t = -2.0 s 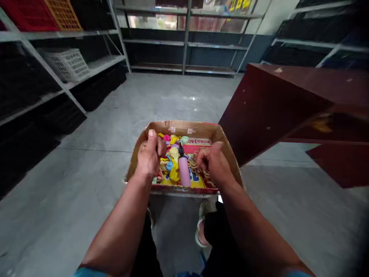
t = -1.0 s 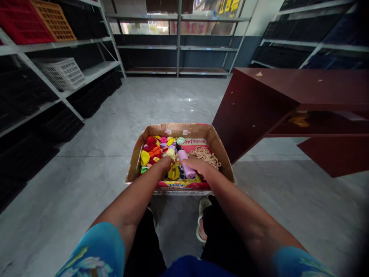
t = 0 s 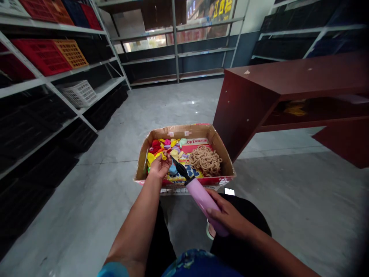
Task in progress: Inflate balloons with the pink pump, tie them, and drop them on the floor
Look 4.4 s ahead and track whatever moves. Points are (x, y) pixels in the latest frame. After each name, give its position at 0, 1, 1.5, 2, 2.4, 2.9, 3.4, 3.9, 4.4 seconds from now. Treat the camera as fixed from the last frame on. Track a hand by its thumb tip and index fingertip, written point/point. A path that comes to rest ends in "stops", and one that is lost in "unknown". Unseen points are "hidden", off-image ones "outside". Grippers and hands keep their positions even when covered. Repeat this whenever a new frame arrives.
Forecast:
pink hand pump: (200, 196) (197, 203) (196, 201) (194, 202) (195, 210) (186, 200) (195, 213) (188, 206) (186, 199)
yellow balloon: (161, 156) (164, 164) (170, 166) (165, 166) (155, 162) (150, 150) (138, 151) (130, 149) (138, 144)
left hand: (165, 153)/(164, 152) (172, 160)/(170, 164) (169, 159)/(175, 165) (168, 158)/(169, 167) (166, 167)/(163, 162) (171, 163)/(163, 164) (157, 157)/(149, 161) (158, 159)/(149, 163) (167, 160)/(157, 163)
right hand: (208, 209)/(200, 189) (203, 216)/(196, 193) (203, 219)/(197, 194) (200, 226)/(197, 198) (206, 239)/(204, 221) (193, 229)/(197, 211) (205, 244)/(204, 223) (197, 235)/(195, 213) (192, 223)/(192, 208)

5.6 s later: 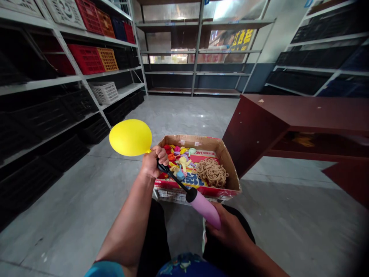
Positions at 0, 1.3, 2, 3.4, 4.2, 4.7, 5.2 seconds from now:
pink hand pump: (202, 206) (204, 178) (202, 170) (194, 175) (196, 174) (211, 185) (197, 174)
yellow balloon: (131, 138) (151, 133) (162, 130) (151, 132) (151, 131) (150, 129) (162, 127)
left hand: (166, 152)/(157, 155) (183, 142)/(178, 144) (188, 143)/(182, 145) (178, 144)/(173, 146) (179, 143)/(174, 144) (176, 143)/(172, 144) (181, 143)/(177, 146)
right hand: (212, 225)/(206, 205) (212, 195)/(209, 183) unknown

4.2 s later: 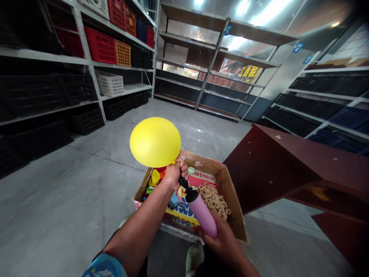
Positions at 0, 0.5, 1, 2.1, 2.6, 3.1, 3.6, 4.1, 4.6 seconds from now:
pink hand pump: (201, 212) (219, 234) (204, 215) (219, 233) (199, 208) (219, 228) (203, 208) (207, 211) (209, 214)
yellow balloon: (155, 142) (155, 140) (169, 141) (147, 140) (159, 139) (151, 139) (160, 137) (149, 137) (145, 135)
left hand: (185, 165)/(180, 166) (183, 164)/(178, 164) (188, 166)/(183, 169) (182, 162)/(174, 164) (186, 164)/(180, 168) (180, 163)/(174, 165) (183, 163)/(177, 166) (180, 162)/(173, 164) (176, 162)/(171, 162)
right hand: (204, 232)/(202, 218) (224, 255)/(218, 240) unknown

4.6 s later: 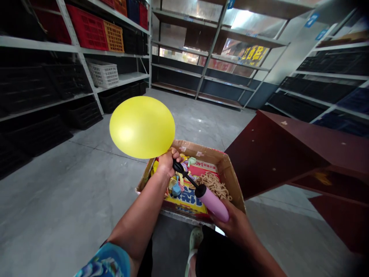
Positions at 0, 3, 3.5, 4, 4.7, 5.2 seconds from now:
pink hand pump: (211, 202) (191, 195) stops
yellow balloon: (142, 127) (242, 160) (207, 142) (187, 138) (184, 137) (200, 146)
tan rubber band: hidden hidden hidden hidden (221, 174) (199, 172)
left hand: (177, 153)/(172, 153) (204, 174)/(202, 180) (200, 167)/(198, 169) (187, 154)/(188, 156) (189, 155)/(190, 156) (199, 163)/(201, 166)

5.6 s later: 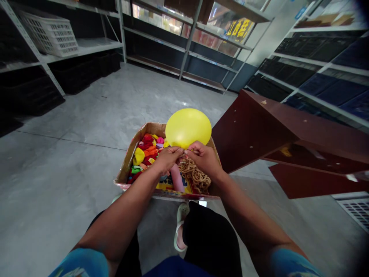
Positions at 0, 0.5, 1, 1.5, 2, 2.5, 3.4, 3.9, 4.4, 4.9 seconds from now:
yellow balloon: (189, 129) (183, 124) (221, 147) (187, 120) (207, 133) (179, 135) (160, 115) (176, 111) (167, 117) (204, 155)
tan rubber band: (184, 152) (189, 148) hidden hidden hidden (178, 153) (179, 150) (176, 148) (179, 145) (176, 146)
left hand: (185, 150)/(185, 156) (183, 156)/(179, 162) (189, 155)/(183, 158) (181, 146)/(177, 150) (179, 147)/(175, 149) (177, 144)/(178, 148) (176, 143)/(177, 144) (178, 144)/(179, 144) (174, 141)/(175, 144) (177, 157)/(180, 158)
right hand: (186, 151)/(188, 154) (195, 142)/(196, 143) (176, 132)/(161, 131) (182, 153)/(181, 150) (172, 154)/(171, 154) (181, 154)/(182, 160) (184, 154)/(180, 153) (178, 148)/(179, 153) (185, 146)/(185, 151) (177, 144)/(178, 145)

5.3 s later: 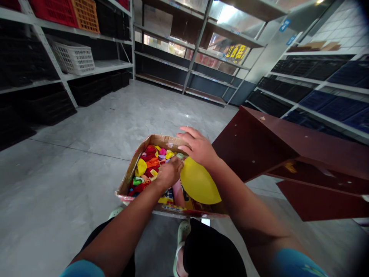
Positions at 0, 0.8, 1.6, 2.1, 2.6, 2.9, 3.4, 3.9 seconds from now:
yellow balloon: (202, 179) (178, 134) (176, 133) (174, 139) (177, 137) (179, 136) (172, 138) (171, 130)
left hand: (181, 167)/(184, 171) (175, 156)/(177, 157) (179, 157)/(182, 157) (178, 156)/(181, 158) unknown
right hand: (182, 147)/(176, 140) (183, 163)/(183, 165) (178, 162)/(179, 165) (184, 159)/(186, 163) (181, 163)/(181, 165) (180, 161)/(180, 160) (179, 161)/(179, 160) (184, 160)/(185, 161)

